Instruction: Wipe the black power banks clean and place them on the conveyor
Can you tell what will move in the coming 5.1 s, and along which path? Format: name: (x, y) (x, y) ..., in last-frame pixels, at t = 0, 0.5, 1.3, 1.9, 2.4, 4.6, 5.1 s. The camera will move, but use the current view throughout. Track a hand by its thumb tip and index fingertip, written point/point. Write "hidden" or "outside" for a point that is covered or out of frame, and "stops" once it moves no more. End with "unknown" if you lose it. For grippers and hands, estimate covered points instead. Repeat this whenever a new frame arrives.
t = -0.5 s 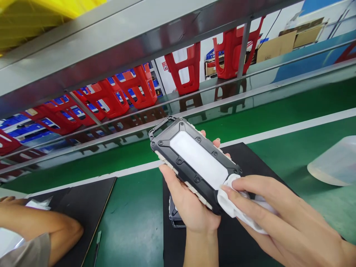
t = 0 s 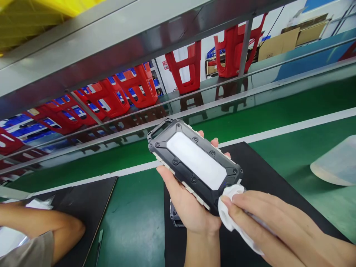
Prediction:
black power bank with white panel: (195, 163) (195, 163) (198, 161) (196, 162) (194, 161) (187, 162) (188, 161)
white wiping cloth: (235, 212) (229, 196) (233, 197) (229, 201) hidden (219, 225) (219, 227)
left hand: (160, 163)/(194, 135) (158, 162)/(194, 135) (163, 158)/(201, 135) (163, 158)/(199, 137) (158, 160)/(189, 133) (151, 166)/(180, 136) (152, 163)/(184, 133)
right hand: (243, 225)/(220, 217) (246, 211)/(219, 202) (263, 216)/(232, 206) (247, 217)/(227, 214) unknown

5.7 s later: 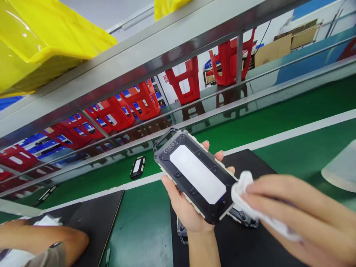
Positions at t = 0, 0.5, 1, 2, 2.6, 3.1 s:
black power bank with white panel: (195, 175) (219, 177) (220, 179) (212, 173) (222, 181) hidden
white wiping cloth: (251, 199) (239, 154) (256, 136) (241, 224) (251, 205) hidden
left hand: (162, 173)/(196, 146) (182, 167)/(217, 148) (180, 168)/(236, 152) (182, 162)/(217, 152) (225, 162)/(188, 154) (186, 163)/(181, 159)
right hand: (258, 208)/(233, 205) (250, 159)/(233, 158) (256, 141)/(245, 144) (260, 245)/(248, 260) (231, 200)/(221, 165) unknown

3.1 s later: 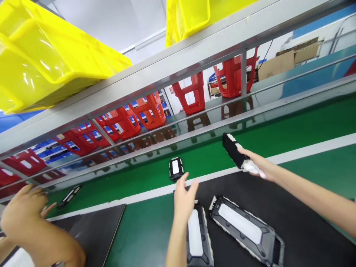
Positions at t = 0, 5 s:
black power bank with white panel: (176, 168) outside
left hand: (194, 179)/(188, 174) outside

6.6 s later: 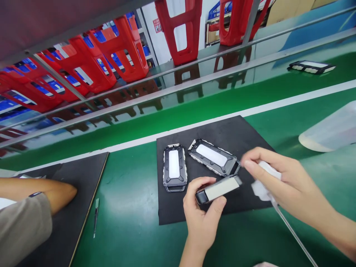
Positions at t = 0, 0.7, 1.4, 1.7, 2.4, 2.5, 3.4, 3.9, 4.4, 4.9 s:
white wiping cloth: (265, 182) (241, 189) (240, 193) (241, 193) (236, 192) (238, 190) (236, 188) (189, 147) (222, 162) (268, 183)
black power bank with white panel: (219, 190) (216, 183) (215, 183) (215, 182) (211, 183) (212, 182) (211, 179) (214, 191) (179, 170) (206, 183)
left hand: (222, 195)/(211, 180) (203, 177)/(207, 178) (202, 177)/(203, 176) (201, 178)/(205, 180) (195, 176)/(203, 175) (194, 176)/(205, 176) (196, 189)/(215, 156) (168, 154)/(209, 145) (125, 178)/(161, 142) (147, 180)/(193, 165)
right hand: (246, 164)/(250, 174) (220, 172)/(223, 182) (219, 170)/(227, 182) (218, 170)/(227, 180) (214, 168)/(225, 179) (216, 167)/(225, 178) (215, 146)/(215, 164) (205, 160)/(179, 160) unknown

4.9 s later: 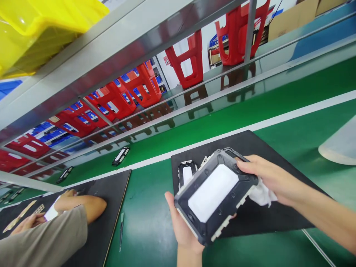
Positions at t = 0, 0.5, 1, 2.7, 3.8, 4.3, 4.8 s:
white wiping cloth: (261, 194) (258, 158) (242, 166) (250, 225) (232, 204) (248, 196) (290, 226)
black power bank with white panel: (214, 194) (236, 212) (220, 199) (207, 191) (195, 181) (207, 188) (226, 204)
left hand: (167, 192)/(203, 179) (201, 206)/(263, 208) (191, 195)/(237, 189) (188, 186)/(198, 172) (209, 184)/(194, 179) (237, 194)/(189, 180) (244, 204)/(202, 192)
right hand: (235, 163)/(234, 174) (245, 134)/(239, 150) (244, 162)/(226, 164) (234, 229)/(222, 194) (224, 203)/(211, 189) (234, 187)/(227, 189) (250, 217)/(249, 220)

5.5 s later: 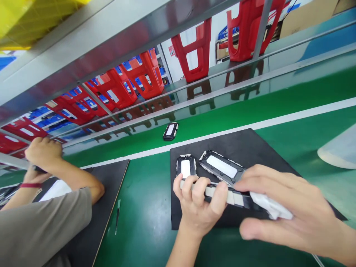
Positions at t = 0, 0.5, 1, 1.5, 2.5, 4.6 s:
white wiping cloth: (271, 206) (292, 201) (240, 221) (224, 179) (234, 180) (278, 211)
black power bank with white panel: (228, 196) (227, 178) (204, 184) (227, 212) (220, 205) (218, 182)
left hand: (214, 187)/(223, 187) (191, 192)/(182, 168) (196, 185)/(196, 170) (206, 191)/(213, 179) (209, 189)/(211, 172) (196, 179)/(176, 167)
right hand: (239, 208)/(239, 193) (247, 191)/(250, 185) (229, 211)/(216, 214) (204, 176)/(215, 180) (209, 188)/(224, 183) (232, 167)/(209, 159)

